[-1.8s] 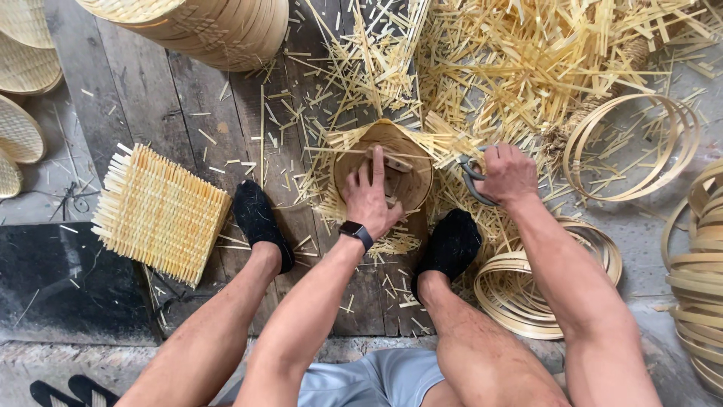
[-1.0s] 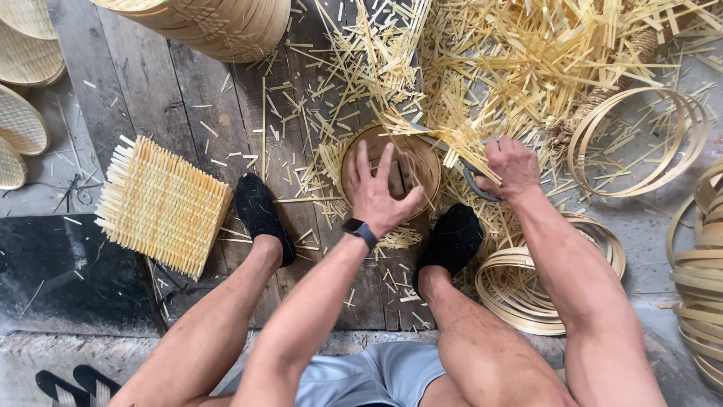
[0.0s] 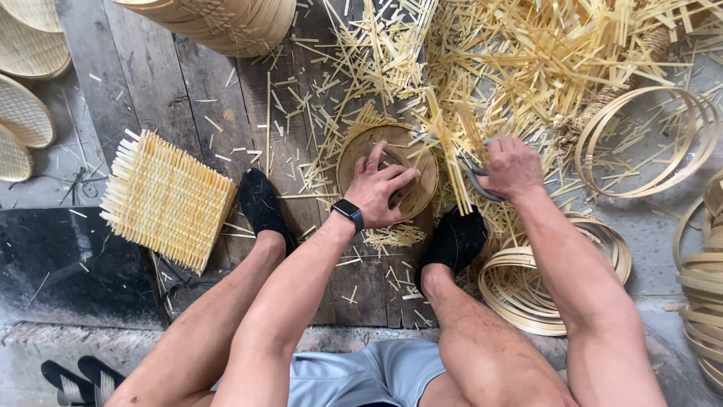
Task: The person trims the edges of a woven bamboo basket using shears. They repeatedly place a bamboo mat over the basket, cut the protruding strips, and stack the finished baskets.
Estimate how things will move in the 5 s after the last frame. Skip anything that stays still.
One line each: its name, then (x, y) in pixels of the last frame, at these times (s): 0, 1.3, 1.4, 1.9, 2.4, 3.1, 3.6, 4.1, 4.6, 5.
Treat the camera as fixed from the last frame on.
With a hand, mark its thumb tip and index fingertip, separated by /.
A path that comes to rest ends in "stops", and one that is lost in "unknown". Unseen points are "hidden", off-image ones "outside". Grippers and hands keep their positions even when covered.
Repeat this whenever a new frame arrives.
metal shears: (463, 159) (460, 148) (460, 146) (460, 146) (508, 124) (556, 80) (517, 94) stops
round wooden mold with handle: (387, 172) (386, 172) (386, 172) (387, 175) (400, 171) (400, 171) (400, 171) (407, 183) (401, 184) (395, 185)
round woven bamboo basket: (387, 172) (386, 172) (386, 172) (387, 175) (400, 172) (400, 172) (400, 172) (404, 178) (400, 183) (396, 184)
bunch of bamboo trimmings: (452, 141) (449, 141) (449, 141) (449, 144) (519, 86) (562, 30) hidden hidden hidden hidden
left hand: (393, 209)/(418, 174) (397, 204)/(415, 158) (396, 205)/(416, 160) (388, 214)/(420, 179) (386, 214)/(424, 190) (438, 213)/(432, 210) (451, 141)/(446, 144) (506, 97)/(480, 42) (411, 148)/(403, 134) (391, 146)/(384, 126)
right hand: (474, 167)/(498, 155) (488, 148)/(492, 153) (482, 148)/(491, 151) (481, 150)/(491, 148) (490, 144)/(517, 149) (551, 102)/(583, 114) (491, 138)/(495, 134) (439, 173)/(435, 168) (438, 174)/(439, 170) (436, 184)/(438, 181)

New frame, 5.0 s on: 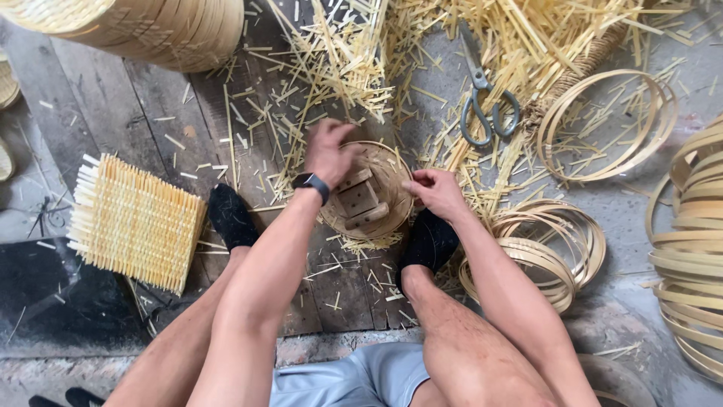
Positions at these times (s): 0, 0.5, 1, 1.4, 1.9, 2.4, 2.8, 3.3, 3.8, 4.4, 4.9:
round wooden mold with handle: (364, 192) (361, 194) (367, 187) (368, 183) (362, 192) (393, 174) (453, 185) (412, 190) (342, 178) (336, 184) (338, 165)
round woven bamboo basket: (365, 190) (362, 193) (368, 185) (369, 182) (345, 192) (349, 161) (327, 168) (309, 122) outside outside outside
left hand: (357, 151)/(349, 132) (323, 176)/(317, 172) (337, 214)/(344, 214) (356, 222)/(359, 217) (339, 211)/(332, 191) (306, 170)/(321, 156) (304, 152)/(282, 142) (327, 186)/(329, 171) (76, 14)/outside (142, 110)/(101, 78) (193, 237)/(175, 230)
right hand: (407, 187)/(410, 182) (407, 197)/(409, 191) (408, 203)/(408, 207) (409, 201)/(406, 200) (366, 229)/(399, 151) (411, 195)/(413, 162) (497, 202)/(469, 169) (455, 191)/(427, 176) (427, 172)/(399, 180) (373, 198)/(371, 180) (379, 201)/(379, 201)

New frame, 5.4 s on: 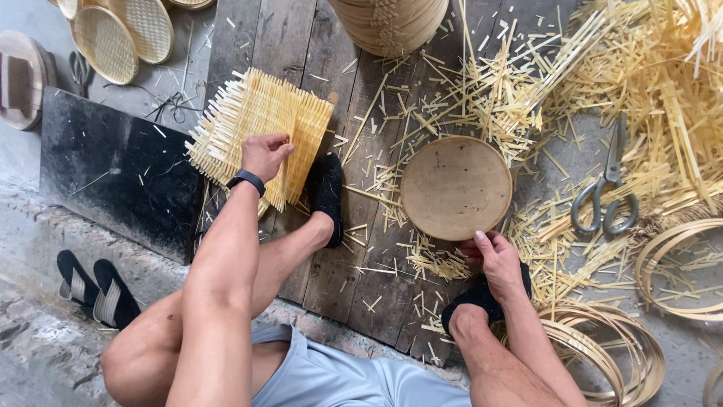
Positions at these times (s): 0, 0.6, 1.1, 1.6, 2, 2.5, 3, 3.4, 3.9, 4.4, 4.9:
square woven bamboo mat: (258, 133) (263, 139) (268, 131) (462, 195) (469, 183) (478, 183) (508, 193) stops
single bamboo hoop: (691, 269) (691, 269) (691, 269) (691, 269) (691, 269) (691, 269) (715, 286) outside outside (697, 281) (708, 286)
pair of bamboo hoops: (695, 269) (695, 269) (695, 269) (695, 269) (695, 269) (695, 269) outside outside outside outside outside
left hand: (290, 147)/(284, 134) (298, 197)/(272, 167) (249, 158)/(259, 129) (395, 238)/(430, 221) (408, 181)/(388, 156) (411, 176)/(397, 157) (381, 147)/(359, 128) (469, 166)/(471, 160) (712, 342)/outside outside (707, 377)/(711, 374)
right hand: (478, 233)/(471, 235) (486, 244)/(478, 243) (504, 241)/(495, 240) (555, 225)/(512, 215) (503, 215)/(510, 206) (596, 229)/(619, 231) (674, 296)/(674, 291) outside outside (695, 383)/(690, 374) outside

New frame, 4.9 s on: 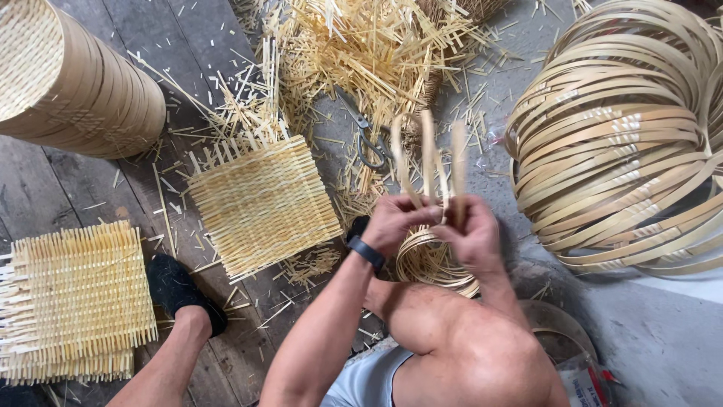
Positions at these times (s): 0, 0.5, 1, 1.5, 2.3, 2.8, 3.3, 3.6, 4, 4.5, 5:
single bamboo hoop: (404, 164) (337, 159) (319, 183) (280, 177) (355, 273) (300, 192) (269, 199) (277, 207) (274, 205) (276, 206) (283, 208)
pair of bamboo hoops: (445, 167) (485, 145) (444, 178) stops
left hand: (433, 210)/(435, 207) (257, 157)/(283, 169) (227, 177)/(248, 194) (182, 185)/(205, 194) (242, 188)/(278, 238) (200, 196)/(217, 210) (174, 213)/(194, 213) (224, 227)/(218, 223) (225, 225)/(217, 223) (228, 226)/(218, 226) (232, 230)/(223, 229)
right hand: (455, 212)/(457, 203) (454, 198)/(457, 192) (378, 124)/(359, 149) (307, 186)/(316, 152) (281, 241)/(277, 234) (342, 141)/(335, 168) (312, 182)/(313, 175) (309, 188)/(311, 176) (309, 186)/(308, 173) (311, 186)/(313, 178) (319, 193)/(319, 185)

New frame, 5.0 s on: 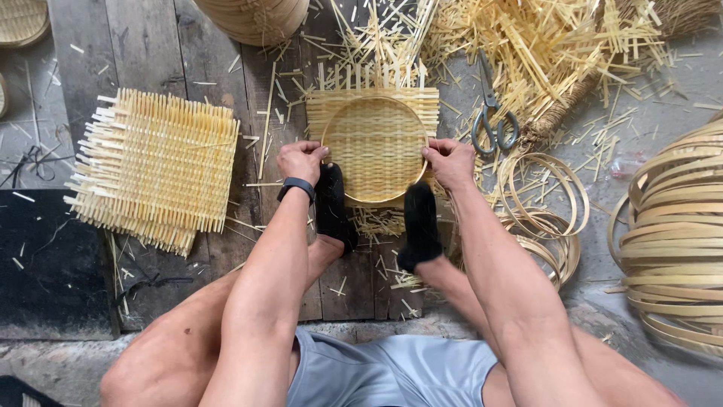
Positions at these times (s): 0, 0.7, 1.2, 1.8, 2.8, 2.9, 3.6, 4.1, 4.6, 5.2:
metal shears: (491, 106) (491, 106) (491, 106) (491, 106) (491, 106) (491, 106) (491, 106) (491, 106) (473, 100) (479, 91)
round wooden mold with handle: hidden hidden hidden hidden hidden hidden hidden (369, 154) (351, 153) (355, 158)
square woven bamboo mat: (373, 140) (389, 117) (382, 117) (376, 120) (374, 130) (370, 136) (388, 138) (372, 153) (359, 148) (363, 150)
single bamboo hoop: (374, 149) (386, 131) (380, 130) (375, 134) (372, 145) (369, 147) (384, 143) (368, 149) (351, 154) (355, 158)
left hand: (325, 150)/(316, 145) (373, 86)/(371, 80) (370, 81)/(366, 77) (367, 80)/(365, 88) (329, 104)/(321, 110) (327, 121)/(322, 129) (384, 118)/(368, 94) (356, 193)/(365, 184) (372, 171)/(328, 135) (366, 183)/(340, 139)
right hand: (425, 151)/(427, 143) (352, 190)/(350, 144) (347, 188)/(346, 143) (384, 80)/(382, 81) (339, 92)/(353, 93) (337, 92)/(351, 95) (537, 119)/(539, 114) (473, 176)/(472, 173) (470, 132)/(486, 126) (601, 59)/(599, 66)

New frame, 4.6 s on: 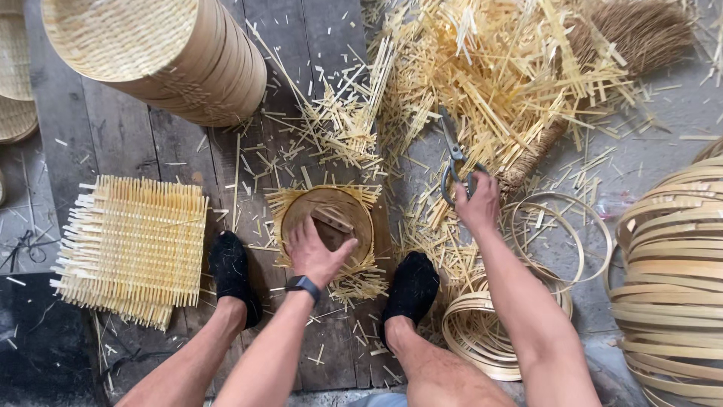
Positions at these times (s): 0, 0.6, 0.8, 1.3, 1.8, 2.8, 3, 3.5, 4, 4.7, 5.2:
metal shears: (458, 156) (454, 156) (454, 156) (473, 163) (499, 198) (425, 205) (417, 199) (406, 197) (413, 194) (415, 199) (424, 197)
round wooden mold with handle: (328, 228) (334, 231) (327, 233) (333, 226) (342, 216) (360, 224) (363, 225) (362, 228) (358, 222) stops
square woven bamboo mat: (328, 231) (334, 231) (327, 233) (333, 226) (342, 217) (358, 224) (360, 225) (360, 228) (358, 222) (349, 221) (352, 221)
single bamboo hoop: (328, 230) (334, 231) (327, 233) (333, 226) (342, 216) (360, 224) (363, 225) (362, 228) (358, 222) stops
left hand: (350, 244)/(304, 213) (347, 255)/(316, 214) (356, 232)/(309, 221) (356, 235)/(299, 211) (364, 229)/(317, 192) (378, 246)/(348, 197) (376, 251)/(354, 197) (363, 259)/(367, 199) (368, 249)/(346, 202) (374, 242)/(349, 200) (372, 245)/(367, 207)
right hand: (459, 187)/(477, 179) (575, 125)/(575, 132) (468, 166)/(487, 152) (450, 194)/(463, 184) (467, 212)/(480, 207) (449, 207)/(452, 210) (443, 203)/(445, 200) (431, 209)/(439, 200) (438, 213)/(445, 199) (438, 206)/(443, 201) (446, 196)/(447, 197)

